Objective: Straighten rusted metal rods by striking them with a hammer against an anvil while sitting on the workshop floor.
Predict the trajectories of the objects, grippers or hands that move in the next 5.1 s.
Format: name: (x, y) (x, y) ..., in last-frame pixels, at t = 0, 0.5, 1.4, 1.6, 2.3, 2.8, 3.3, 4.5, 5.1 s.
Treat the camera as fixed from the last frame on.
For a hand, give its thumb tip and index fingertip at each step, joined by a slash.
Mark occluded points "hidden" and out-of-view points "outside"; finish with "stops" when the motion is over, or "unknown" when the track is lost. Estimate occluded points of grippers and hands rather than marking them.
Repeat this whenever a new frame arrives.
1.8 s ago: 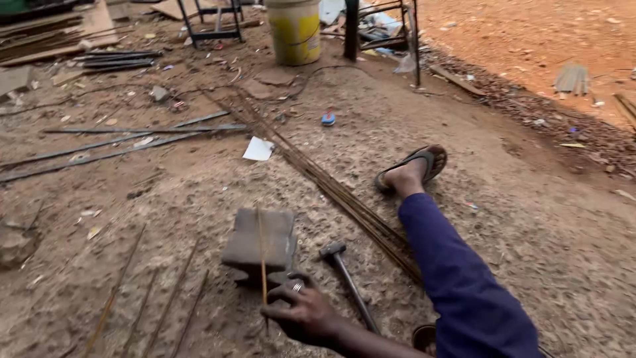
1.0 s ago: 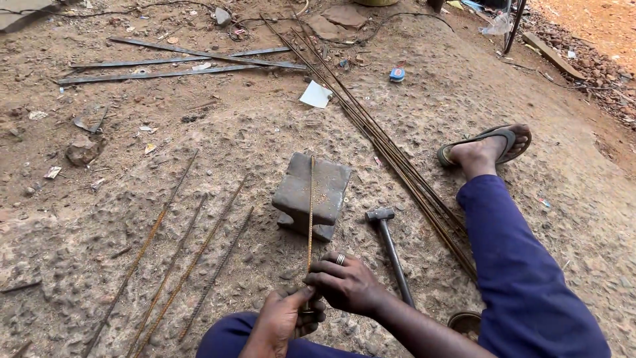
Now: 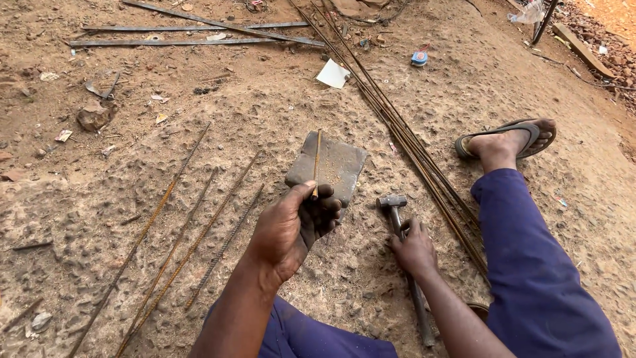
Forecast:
short-handled steel hammer: (405, 257) (403, 251) (366, 227) (371, 204) (360, 141) (348, 169) (372, 229) (376, 230) (381, 220)
short rusty metal rod: (317, 164) (315, 153) (306, 143) (310, 145) (305, 142) (309, 145) (308, 152) (330, 169) (336, 160)
left hand: (307, 185)/(329, 192) (306, 168)/(333, 173) (292, 190)/(299, 201) (293, 188)/(298, 201) (293, 186)/(296, 197) (293, 187)/(297, 197) (296, 200)/(306, 211) (322, 186)/(340, 199) (312, 196)/(320, 210)
right hand: (396, 238)/(408, 221) (393, 226)/(403, 223) (370, 239)/(369, 251) (374, 221)/(372, 231) (359, 175)/(360, 189) (352, 198)/(358, 209) (371, 241)/(381, 244) (374, 243)/(379, 253) (390, 252)/(394, 257)

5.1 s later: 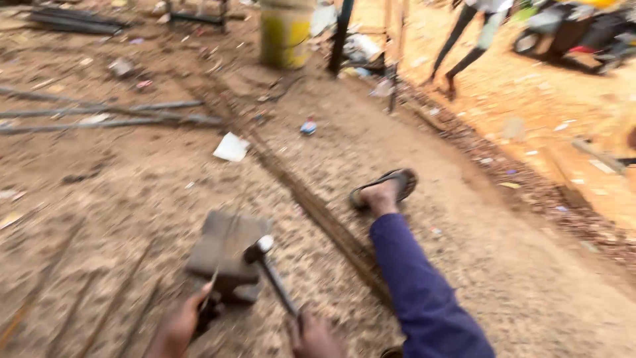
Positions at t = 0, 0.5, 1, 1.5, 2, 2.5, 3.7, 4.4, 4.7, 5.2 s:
short-handled steel hammer: (282, 294) (296, 283) (276, 287) (288, 281) (309, 321) (314, 332) (319, 334) (318, 329) (314, 301) (282, 286)
short rusty metal rod: (229, 241) (245, 223) (219, 230) (225, 231) (231, 279) (246, 293) (235, 295) (239, 328) (243, 319) (242, 319)
left hand: (207, 286)/(218, 299) (221, 270)/(232, 283) (200, 280)/(211, 299) (201, 279)/(210, 298) (223, 326)/(241, 336) (241, 317)/(272, 321) (227, 299)/(260, 304) outside (240, 354)/outside (242, 348)/outside
right hand: (298, 325)/(304, 328) (301, 306)/(307, 312) (280, 308)/(285, 318) (290, 301)/(296, 309) (307, 330)/(313, 341) (309, 331)/(316, 348) (311, 332)/(318, 347) (312, 329)/(317, 348) (308, 314)/(312, 316) (288, 302)/(292, 291)

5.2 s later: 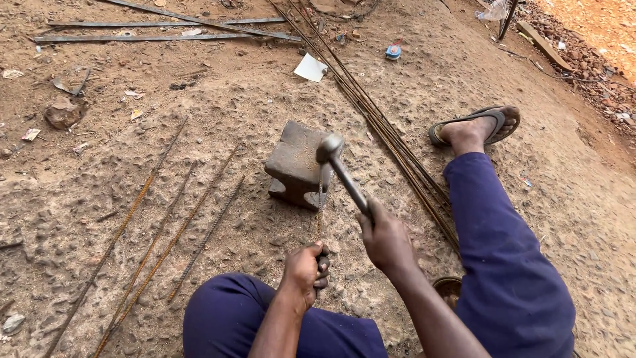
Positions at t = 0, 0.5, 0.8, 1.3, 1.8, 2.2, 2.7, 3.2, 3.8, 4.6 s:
short-handled steel hammer: (360, 201) (363, 186) (362, 184) (388, 258) (388, 257) (388, 256) (375, 200) (363, 177) (386, 251) (383, 253)
short rusty metal rod: (320, 221) (323, 215) (323, 213) (324, 212) (322, 180) (322, 196) (315, 197) (318, 191) (324, 188) (328, 177)
left hand: (318, 244)/(326, 254) (319, 247)/(328, 256) (320, 247)/(328, 256) (321, 225)/(344, 230) (316, 182)/(344, 182) (318, 209)/(339, 212) (313, 235)/(326, 241) (316, 224)/(328, 231) (319, 204)/(338, 208) (319, 182)/(342, 188)
right hand: (364, 216)/(368, 208) (363, 203)/(369, 197) (361, 200)/(368, 193) (379, 257)/(391, 258) (379, 257)/(382, 262) (379, 256)/(386, 259) (372, 217)/(378, 219) (359, 196)/(364, 197) (382, 248)/(391, 245) (379, 253)/(392, 248)

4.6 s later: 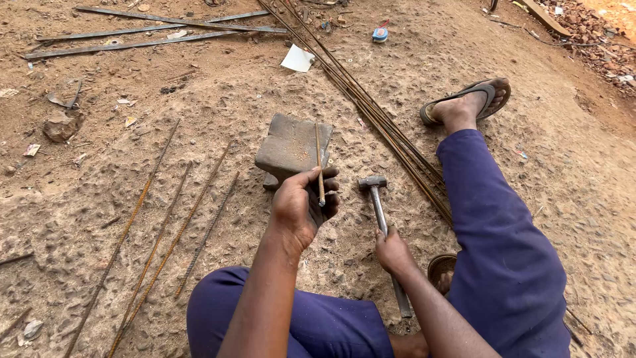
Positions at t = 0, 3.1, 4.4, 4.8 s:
short rusty metal rod: (320, 163) (141, 327) stops
long rusty metal rod: hidden (342, 144) (277, 190) (262, 191)
left hand: (312, 169)/(334, 172) (266, 279)/(269, 273) (266, 219)/(301, 225) (260, 214)/(296, 220)
right hand: (382, 236)/(395, 230) (346, 172)/(343, 174) (355, 247)/(360, 245) (360, 243)/(367, 240)

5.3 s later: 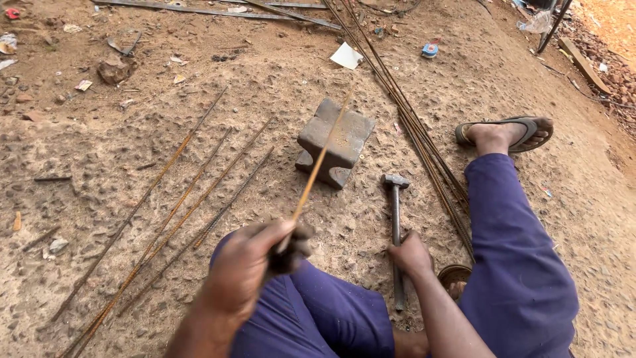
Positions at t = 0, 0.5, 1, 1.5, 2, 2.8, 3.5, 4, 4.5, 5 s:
short-handled steel hammer: (396, 234) (399, 228) (385, 140) (378, 137) (401, 127) (398, 116) (378, 140) (372, 159) (414, 228) (411, 227)
long rusty metal rod: (318, 167) (272, 175) (258, 191) (262, 195) (273, 180) (307, 145) (350, 112) (360, 102) (355, 126) (368, 109)
left hand: (283, 224)/(301, 239) (158, 272)/(166, 283) (151, 284)/(156, 301) (158, 284)/(154, 310) (170, 278)/(164, 307) (235, 210)/(232, 235) (283, 176)/(283, 192) (304, 157)/(305, 171) (339, 178)/(351, 195) (366, 137)/(387, 145)
right hand: (391, 248)/(407, 242) (396, 235)/(399, 231) (382, 166)/(386, 172) (385, 157)/(380, 170) (395, 150)/(386, 164) (392, 148)/(389, 162) (379, 165)/(380, 177) (378, 180)/(375, 191) (410, 227)/(403, 241) (409, 228)/(401, 242)

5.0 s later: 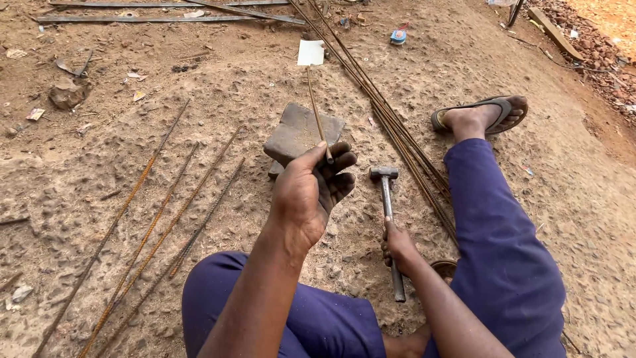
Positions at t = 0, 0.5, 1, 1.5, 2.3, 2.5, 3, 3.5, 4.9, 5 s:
short-handled steel hammer: (390, 224) (388, 225) (391, 224) (356, 146) (326, 138) (327, 119) (337, 121) (348, 122) (370, 197) (375, 213)
long rusty metal rod: (317, 114) (309, 118) (261, 169) (228, 204) (237, 196) (236, 197) (264, 161) (279, 143) (306, 132) (310, 135)
left hand: (319, 145)/(343, 150) (313, 147)/(333, 154) (173, 268)/(173, 287) (113, 330)/(122, 341) (131, 324)/(129, 348) (142, 310)/(144, 329) (174, 267)/(177, 286) (205, 229)/(206, 248) (273, 200)/(283, 213) (289, 195)/(301, 208)
right hand: (388, 224)/(382, 239) (386, 223)/(382, 240) (390, 224)/(386, 241) (359, 171)/(364, 182) (334, 162)/(344, 172) (335, 150)/(346, 159) (340, 147)/(355, 155) (352, 154)/(364, 161) (371, 212)/(378, 219) (374, 217)/(376, 230)

